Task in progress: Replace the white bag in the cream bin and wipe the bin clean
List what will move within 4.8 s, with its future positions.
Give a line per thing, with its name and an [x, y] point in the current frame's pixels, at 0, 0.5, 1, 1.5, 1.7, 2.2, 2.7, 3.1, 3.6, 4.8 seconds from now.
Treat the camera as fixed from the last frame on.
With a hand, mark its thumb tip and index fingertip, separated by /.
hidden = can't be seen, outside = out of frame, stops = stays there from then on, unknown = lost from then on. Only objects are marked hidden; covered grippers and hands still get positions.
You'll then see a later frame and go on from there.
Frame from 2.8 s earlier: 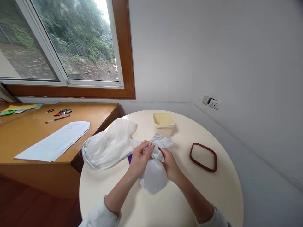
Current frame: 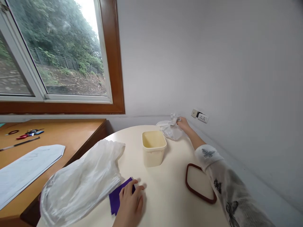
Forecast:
small knotted white plastic bag: [171, 129] [168, 134] [168, 140] stops
cream plastic bin: [154, 148] [154, 148] [154, 148] [154, 148] [154, 148] [154, 148] [154, 150] [154, 151] [154, 167] [157, 182]
purple cloth: [119, 196] [119, 196] [119, 196] [121, 202] [126, 205] [160, 202] [172, 190] [177, 188] [185, 160] [144, 189]
left hand: [139, 197]/[144, 190] [138, 197]/[144, 189] [126, 181]/[129, 183] [113, 177]/[115, 180] [115, 178]/[117, 180] [141, 165]/[129, 147] [152, 158]/[147, 138] [153, 162]/[145, 152] [152, 188]/[144, 176] [151, 207]/[145, 189]
right hand: [174, 119]/[174, 118] [169, 127]/[170, 126] [183, 136]/[180, 131] [125, 212]/[120, 206] [132, 209]/[128, 210] [165, 190]/[162, 190] [178, 179]/[173, 176] [177, 183]/[176, 176] [181, 159]/[181, 149] [150, 193]/[145, 196]

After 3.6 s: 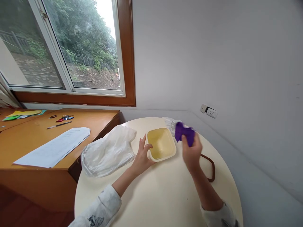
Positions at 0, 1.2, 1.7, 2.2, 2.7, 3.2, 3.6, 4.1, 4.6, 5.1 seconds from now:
cream plastic bin: [160, 144] [163, 155] [162, 154] [163, 153] [164, 155] [165, 153] [166, 155] [165, 155] [166, 148] [162, 150]
purple cloth: [185, 134] [153, 158] [152, 153] [159, 145] [154, 157] [156, 166] [155, 158] [157, 158] [160, 157] [152, 157]
left hand: [159, 159]/[153, 149] [157, 171]/[153, 157] [158, 169]/[153, 154] [160, 168]/[155, 155] [160, 171]/[156, 155] [161, 171]/[157, 152] [160, 169]/[159, 152] [160, 170]/[158, 149] [156, 162]/[149, 141] [156, 162]/[145, 143]
right hand: [183, 137]/[184, 130] [157, 164]/[153, 166] [152, 164]/[149, 159] [157, 160]/[155, 157] [156, 163]/[155, 165] [168, 166]/[169, 177] [158, 162]/[157, 166] unknown

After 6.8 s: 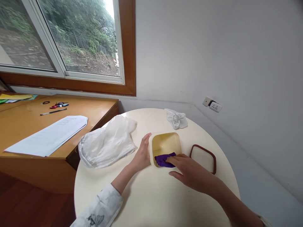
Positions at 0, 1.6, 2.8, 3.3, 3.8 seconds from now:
cream plastic bin: [166, 149] [163, 145] [167, 139] [165, 145] [165, 147]
purple cloth: [165, 160] [155, 143] [166, 152] [159, 155] [154, 148]
left hand: [160, 160]/[152, 135] [159, 158]/[151, 135] stops
right hand: [172, 171]/[167, 165] [154, 152]/[155, 153] [174, 156]/[168, 156] [161, 157]/[162, 164] [157, 151]/[157, 150]

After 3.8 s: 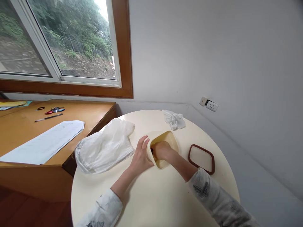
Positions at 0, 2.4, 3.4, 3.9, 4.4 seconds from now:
cream plastic bin: [163, 149] [154, 139] [153, 138] [151, 138] [149, 139]
purple cloth: [152, 151] [152, 155] [162, 129] [159, 144] [171, 156]
left hand: [156, 160]/[149, 138] [153, 154]/[140, 132] [153, 155]/[138, 131] unknown
right hand: [155, 153]/[155, 152] [160, 149]/[158, 154] [166, 127]/[162, 128] [164, 147]/[161, 137] [178, 144]/[176, 151]

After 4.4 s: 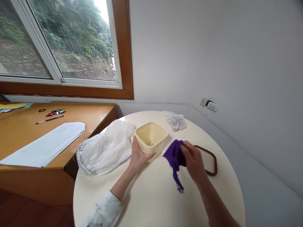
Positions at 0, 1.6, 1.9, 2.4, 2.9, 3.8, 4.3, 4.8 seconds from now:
large loose white plastic bag: [105, 149] [105, 149] [105, 149] [105, 149] [105, 149] [112, 158] [112, 164] [119, 164]
cream plastic bin: [151, 140] [158, 141] [155, 142] stops
purple cloth: [175, 158] [208, 184] [203, 177] [189, 180] [189, 184] stops
left hand: [154, 152]/[136, 134] [150, 150]/[146, 137] [142, 142]/[141, 138] [138, 142]/[137, 139] [132, 142]/[133, 140] [104, 173]/[112, 164] [80, 190]/[97, 169] [120, 165]/[128, 158]
right hand: [180, 146]/[179, 153] [201, 166]/[200, 165] [200, 160]/[196, 162] [186, 167]/[183, 161] [190, 166]/[187, 160] [130, 172]/[128, 157] [139, 171]/[133, 164] [123, 193]/[122, 161]

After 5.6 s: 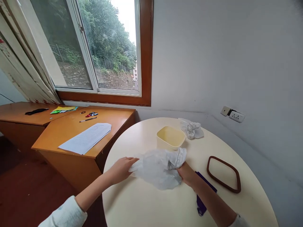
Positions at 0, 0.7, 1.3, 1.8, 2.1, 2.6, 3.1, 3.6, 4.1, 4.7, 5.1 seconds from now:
large loose white plastic bag: [160, 168] [161, 177] [159, 173] [194, 124] [203, 123] [184, 127] [176, 124] [174, 123] [176, 128] [171, 131] [169, 134]
left hand: [133, 169]/[141, 166] [142, 189]/[150, 161] [129, 166]/[141, 163] [156, 126]/[158, 111] [172, 132]/[171, 117] [170, 129]/[170, 128] [172, 126]/[171, 127] [169, 121]/[170, 123] [171, 109]/[165, 103] [153, 114]/[149, 117] [149, 120]/[148, 120]
right hand: [167, 163]/[164, 155] [179, 177]/[174, 165] [185, 184]/[178, 181] [231, 127]/[224, 120] [235, 118]/[228, 115] [201, 120]/[196, 124] [177, 123]/[174, 118] [191, 119]/[186, 114] [181, 110]/[181, 114] [188, 117]/[185, 114] [193, 123]/[196, 126]

